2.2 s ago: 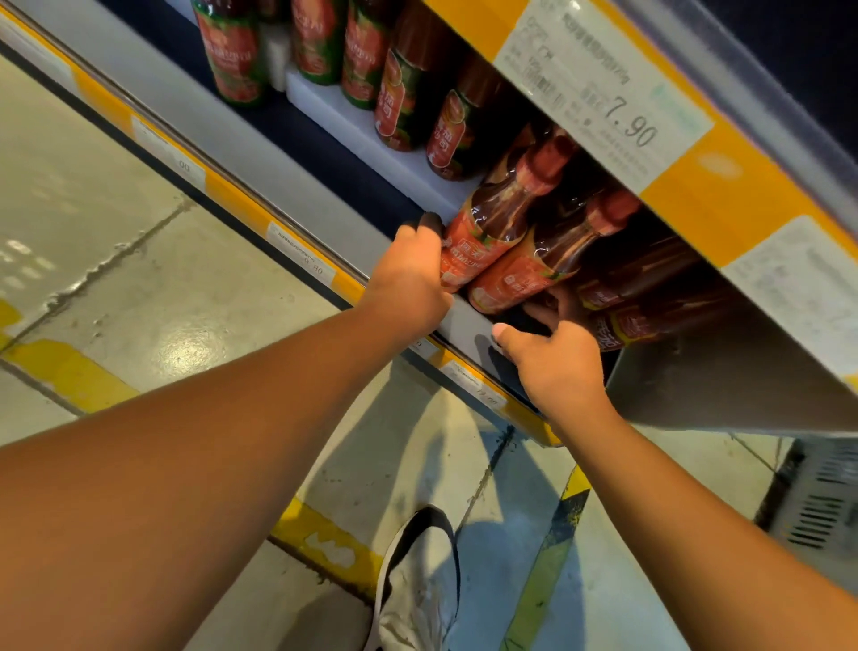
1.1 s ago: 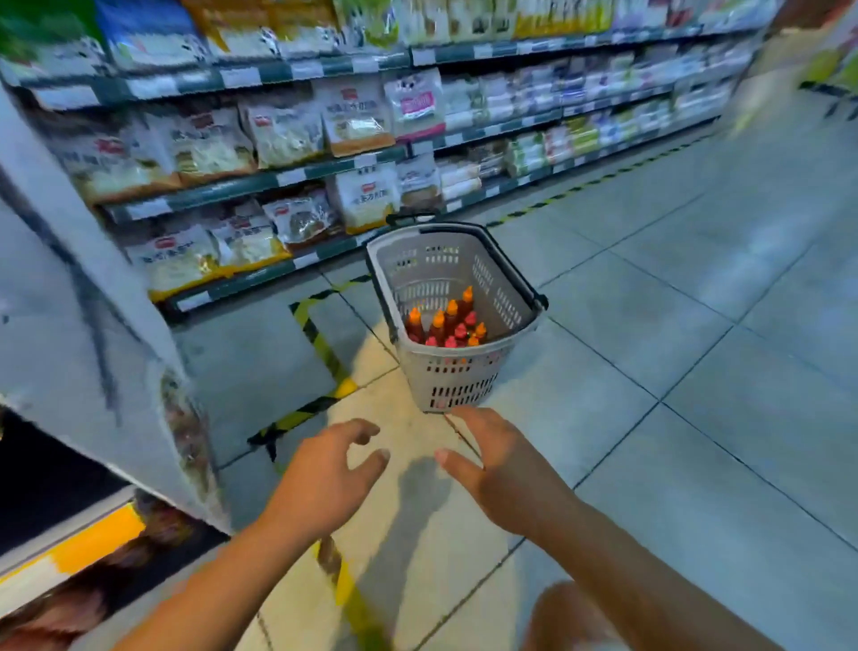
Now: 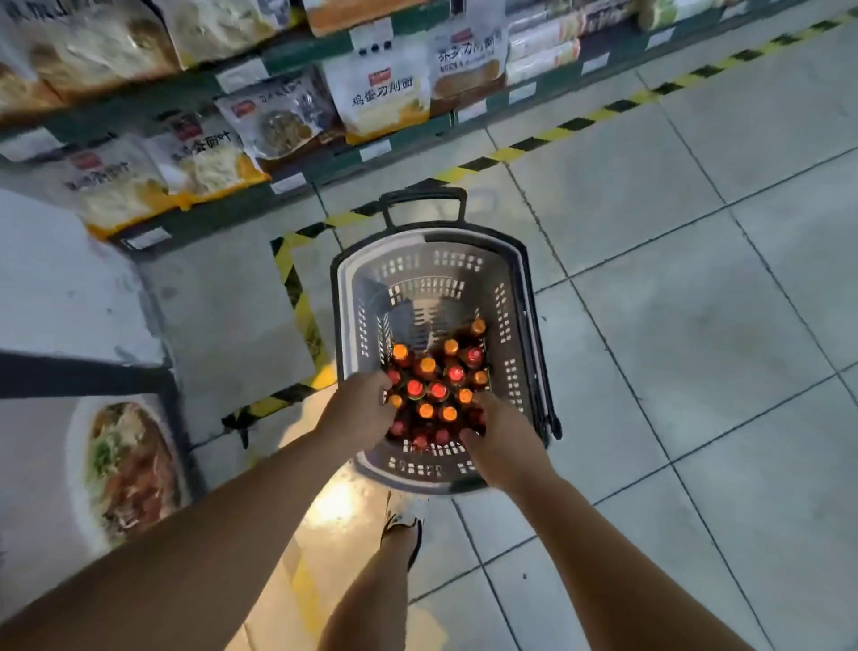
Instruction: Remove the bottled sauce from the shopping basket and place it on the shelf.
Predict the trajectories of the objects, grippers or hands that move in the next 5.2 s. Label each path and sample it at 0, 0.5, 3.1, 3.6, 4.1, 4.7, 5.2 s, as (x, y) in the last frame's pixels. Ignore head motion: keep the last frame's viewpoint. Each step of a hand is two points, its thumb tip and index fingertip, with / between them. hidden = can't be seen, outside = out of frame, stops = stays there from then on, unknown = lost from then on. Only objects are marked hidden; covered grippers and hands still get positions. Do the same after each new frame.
red sauce bottle with orange nozzle: (401, 358) hidden hidden outside outside outside outside
red sauce bottle with orange nozzle: (428, 369) (419, 362) hidden outside outside outside outside
left hand: (383, 405)/(388, 403) (396, 357)/(404, 341) unknown
right hand: (467, 432)/(468, 407) (420, 371)/(419, 353) unknown

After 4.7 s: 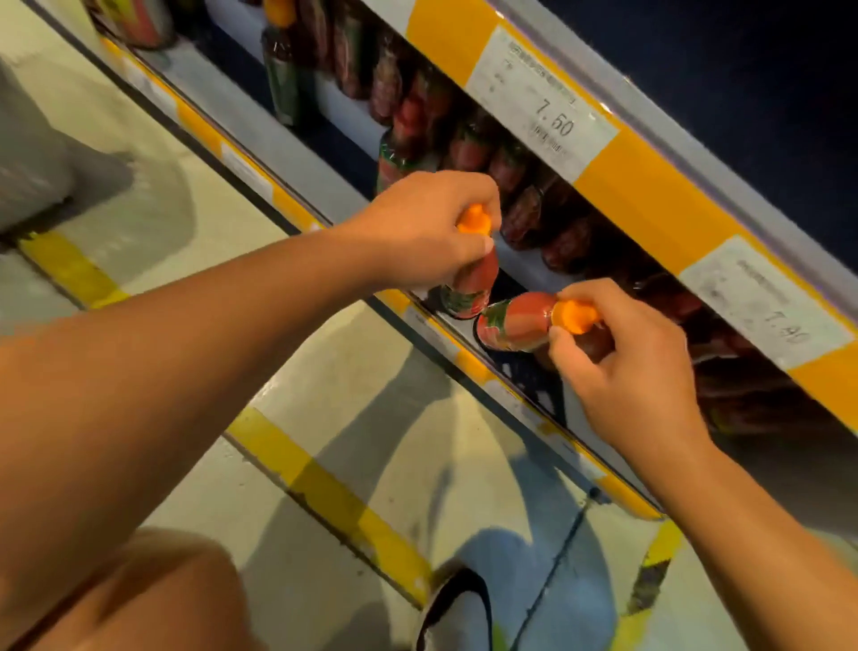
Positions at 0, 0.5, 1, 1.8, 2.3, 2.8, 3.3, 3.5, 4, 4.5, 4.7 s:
red sauce bottle with orange nozzle: (471, 268) (496, 268) (502, 258) (502, 251) (520, 236) (517, 256) stops
red sauce bottle with orange nozzle: (530, 322) (530, 310) (537, 307) (552, 283) (565, 272) (559, 294) stops
left hand: (486, 239)/(483, 234) (538, 251)/(499, 249) (503, 291)/(480, 254) (488, 281)/(485, 235) (487, 271)/(483, 238) (481, 277)/(470, 229) outside outside unknown
right hand: (557, 333)/(559, 314) (547, 294)/(576, 273) (498, 325)/(521, 335) (523, 309)/(535, 319) (530, 313)/(534, 313) (519, 351)/(544, 330) outside outside unknown

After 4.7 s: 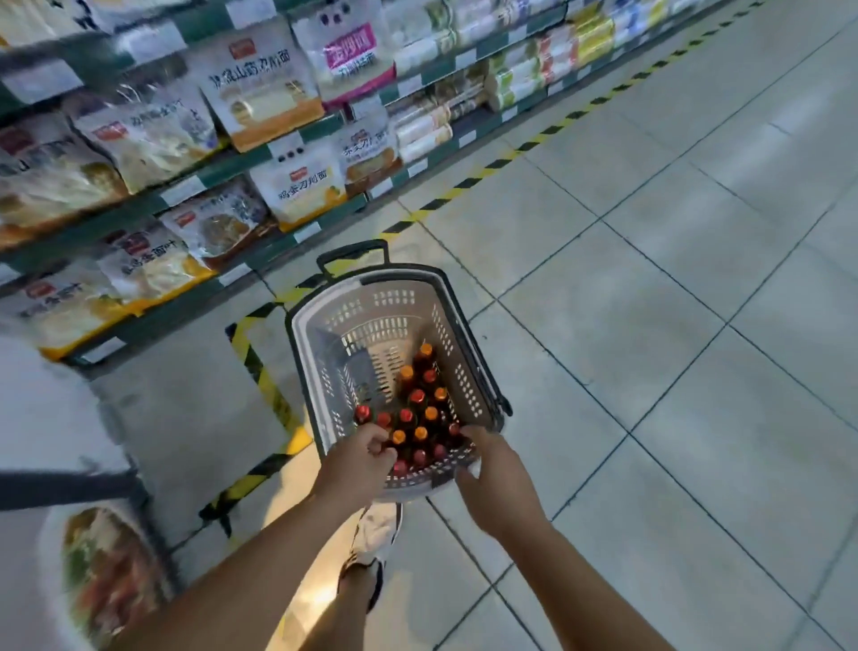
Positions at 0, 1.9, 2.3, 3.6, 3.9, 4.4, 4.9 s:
red sauce bottle with orange nozzle: (406, 378) hidden hidden hidden outside outside outside
red sauce bottle with orange nozzle: (424, 357) hidden hidden hidden outside outside outside

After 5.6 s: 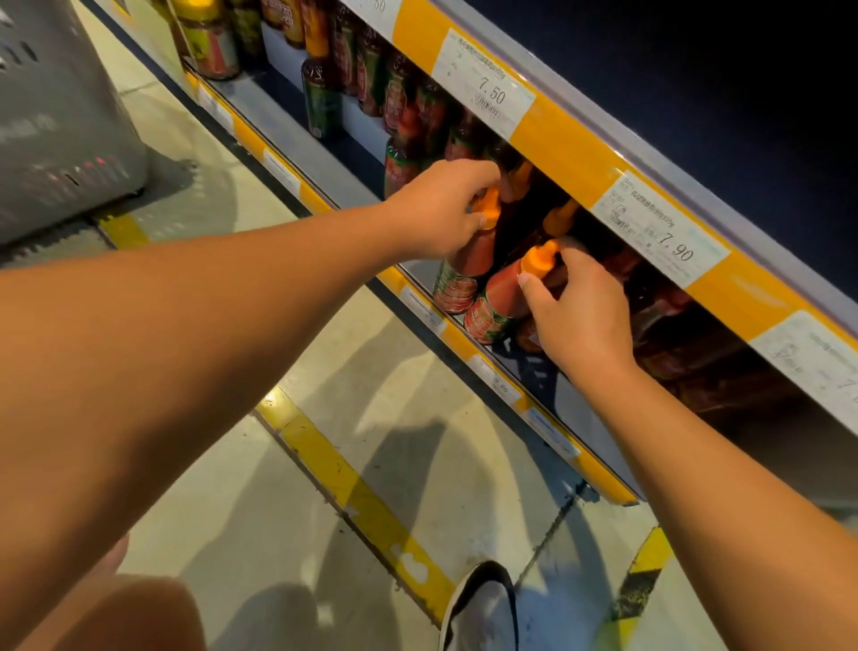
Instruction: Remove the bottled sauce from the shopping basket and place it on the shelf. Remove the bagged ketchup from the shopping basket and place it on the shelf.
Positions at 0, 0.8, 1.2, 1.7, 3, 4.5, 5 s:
left hand: (484, 217)/(492, 212) (456, 280)/(466, 228) (461, 284)/(451, 247) (448, 284)/(434, 235) unknown
right hand: (522, 271)/(541, 275) (489, 309)/(521, 317) (491, 307)/(517, 309) (502, 318)/(538, 295) unknown

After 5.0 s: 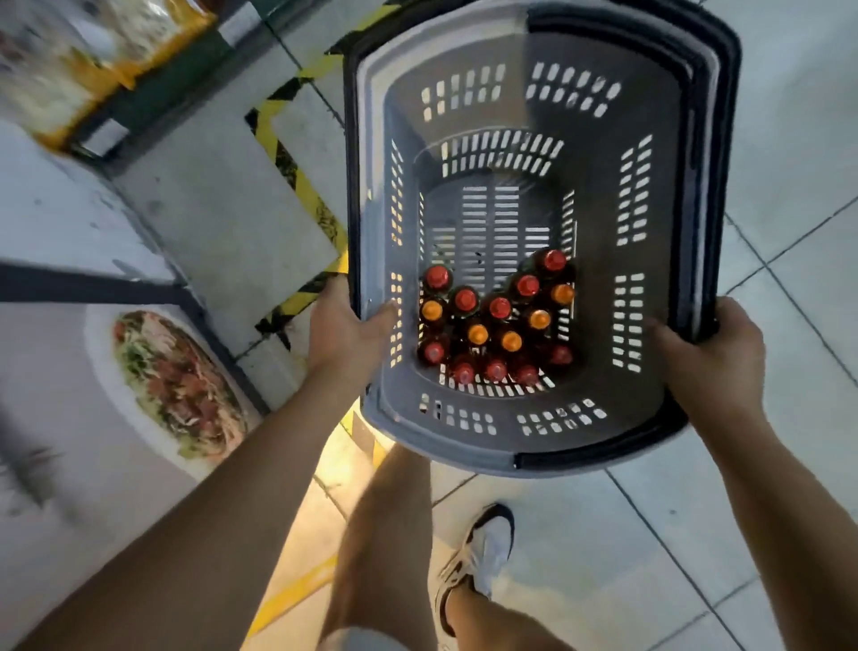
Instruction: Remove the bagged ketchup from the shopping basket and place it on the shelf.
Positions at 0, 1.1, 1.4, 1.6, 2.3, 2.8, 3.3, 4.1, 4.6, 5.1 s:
gray shopping basket: (530, 235) outside outside outside outside outside outside outside outside outside
left hand: (394, 300)/(373, 294) outside outside outside outside outside outside outside outside outside
right hand: (658, 323)/(679, 317) outside outside outside outside outside outside outside outside outside

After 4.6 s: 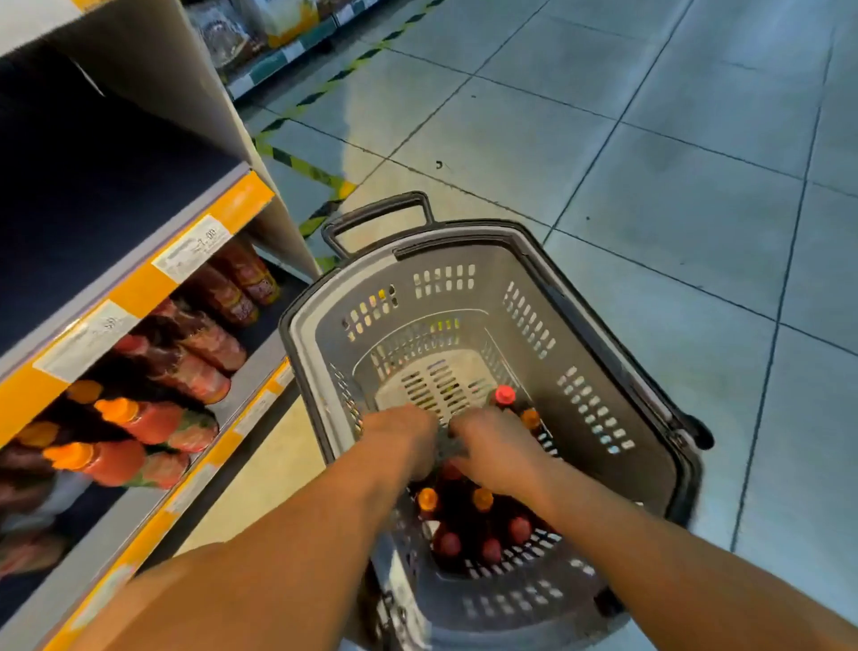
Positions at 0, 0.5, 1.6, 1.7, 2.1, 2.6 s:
red-capped sauce bottle with green label: hidden hidden (81, 405) outside outside (92, 558)
red-capped sauce bottle with green label: hidden hidden (268, 282) (203, 305) (78, 447) (168, 466)
left hand: (421, 455)/(421, 439) (424, 438)/(425, 442) unknown
right hand: (453, 450)/(455, 436) (446, 462)/(434, 439) outside unknown

